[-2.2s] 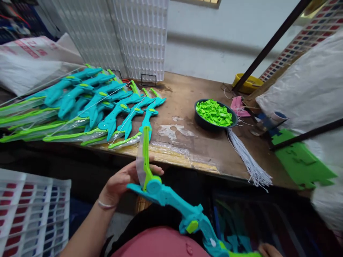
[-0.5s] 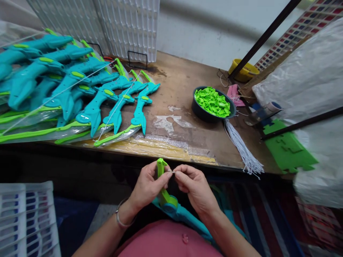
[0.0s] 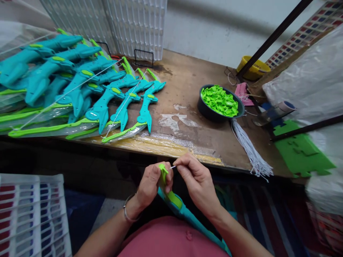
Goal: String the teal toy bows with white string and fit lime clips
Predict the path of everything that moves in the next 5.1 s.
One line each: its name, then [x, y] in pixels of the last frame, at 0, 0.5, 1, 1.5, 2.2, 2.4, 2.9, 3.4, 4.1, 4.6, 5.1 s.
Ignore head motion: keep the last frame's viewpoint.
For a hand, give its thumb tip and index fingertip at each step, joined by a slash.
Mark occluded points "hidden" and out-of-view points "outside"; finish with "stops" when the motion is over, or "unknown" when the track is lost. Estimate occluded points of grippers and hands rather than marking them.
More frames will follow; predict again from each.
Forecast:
teal toy bow with lime limbs: [198, 226] [196, 225] [196, 225] [198, 225] [198, 223] [202, 226] [202, 221] [202, 214] [202, 213] [201, 214] [201, 215]
white bowstring: [173, 167] [168, 168] [169, 169] [167, 168] [171, 160] [188, 175] [223, 202] [218, 196] [221, 198] [217, 195] [218, 195]
left hand: [158, 165]/[170, 182] [158, 165]/[170, 183] [157, 165]/[170, 183] [159, 163]/[172, 179] [170, 160]/[174, 171] [173, 161]/[179, 153] [174, 160]/[176, 162] [175, 157]/[177, 163] [177, 155]/[174, 163] [175, 158]/[174, 164] [174, 156]/[172, 165]
right hand: [178, 164]/[174, 170] [173, 164]/[171, 174] [171, 164]/[171, 173] [170, 169]/[163, 169] [172, 161]/[170, 164] [197, 150]/[195, 154] [181, 169]/[175, 171] [179, 158]/[180, 162] [179, 160]/[179, 164] [180, 162]/[175, 163] [183, 163]/[181, 165]

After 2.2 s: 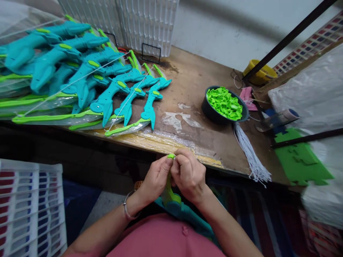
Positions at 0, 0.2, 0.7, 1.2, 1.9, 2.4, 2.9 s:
teal toy bow with lime limbs: [198, 223] [202, 225] [203, 221] [203, 214] [203, 213] [201, 214] [201, 215]
white bowstring: [175, 158] [192, 175] [225, 204] [219, 198] [223, 199] [219, 196] [220, 196]
left hand: [173, 159]/[176, 170] [176, 160]/[182, 152] [177, 158]/[179, 161] [178, 156]/[179, 162] [180, 154]/[177, 162] [178, 157]/[177, 163] [178, 155]/[174, 163]
right hand: [176, 160]/[173, 163] [202, 151]/[201, 154] [184, 169]/[179, 170] [182, 157]/[182, 161] [182, 160]/[182, 163] [183, 161]/[178, 162] [186, 163]/[184, 164]

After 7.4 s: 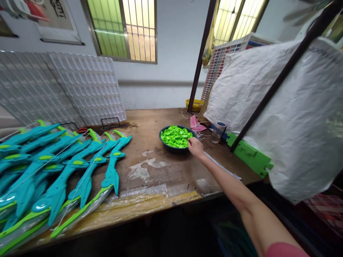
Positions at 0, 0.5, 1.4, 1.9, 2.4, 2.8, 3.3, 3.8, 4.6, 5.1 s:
teal toy bow with lime limbs: hidden outside [156, 188] [156, 187] [154, 195] [154, 203] [163, 213] [161, 217] [156, 225] [162, 247]
small lime clip: hidden [188, 136] [162, 183] [158, 185] [155, 191] [163, 204] [168, 214] [166, 220] [161, 230] outside
right hand: [184, 143]/[185, 141] [183, 134]/[186, 132] [164, 182]/[165, 182] [159, 185]/[160, 184] [157, 191]/[158, 191] [166, 206]/[167, 210] [171, 227]/[166, 226] [168, 234]/[164, 231] [168, 244]/[157, 233] outside/[160, 242]

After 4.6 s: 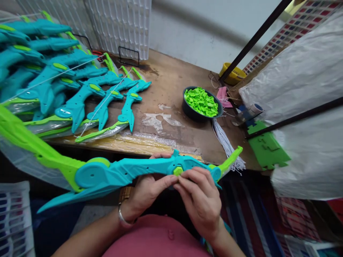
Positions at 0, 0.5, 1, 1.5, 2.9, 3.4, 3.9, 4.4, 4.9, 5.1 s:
teal toy bow with lime limbs: [174, 167] [172, 182] [173, 184] [174, 182] [168, 170] [171, 175] [171, 183] stops
small lime clip: [178, 171] [171, 188] [172, 187] [176, 183] hidden hidden hidden hidden hidden hidden
small lime clip: hidden hidden hidden hidden hidden [180, 170] [176, 185] [174, 182] [173, 183] [173, 185]
left hand: [177, 174]/[171, 154] [172, 194]/[175, 172] [170, 189]/[168, 185] [169, 181]/[175, 168] [166, 161]/[170, 162] [170, 171]/[170, 165] [172, 177]/[172, 171] [172, 179]/[173, 171] [174, 187]/[170, 173] [175, 190]/[171, 177]
right hand: [180, 182]/[178, 173] [173, 188]/[170, 178] [173, 186]/[174, 182] [178, 181]/[173, 174] unknown

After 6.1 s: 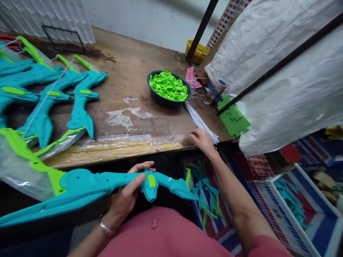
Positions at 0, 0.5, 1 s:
teal toy bow with lime limbs: [149, 183] [141, 188] [145, 191]
small lime clip: [152, 181] [143, 189] [147, 191]
white bowstring: hidden [196, 119] [189, 126]
left hand: [145, 172]/[150, 166] [140, 176]/[146, 169] [145, 180]/[149, 167]
right hand: [187, 135]/[188, 137] [200, 124]/[202, 129] [195, 129]/[194, 130]

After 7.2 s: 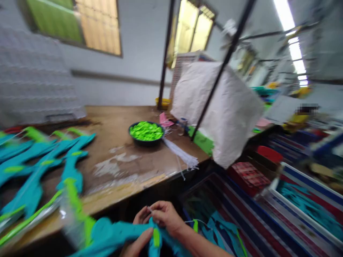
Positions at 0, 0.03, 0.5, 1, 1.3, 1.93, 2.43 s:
teal toy bow with lime limbs: hidden hidden [141, 245] [138, 253] [119, 256] outside [106, 256]
small lime clip: hidden hidden [144, 247] outside hidden hidden hidden
white bowstring: [188, 222] [187, 223] [181, 222] [127, 209] [79, 238] outside [88, 235]
right hand: [150, 212]/[150, 212] [150, 213]/[151, 213] [152, 222]/[153, 226] [128, 204]/[131, 209] [90, 223]/[78, 240] [73, 253]/outside [99, 231]/[79, 233]

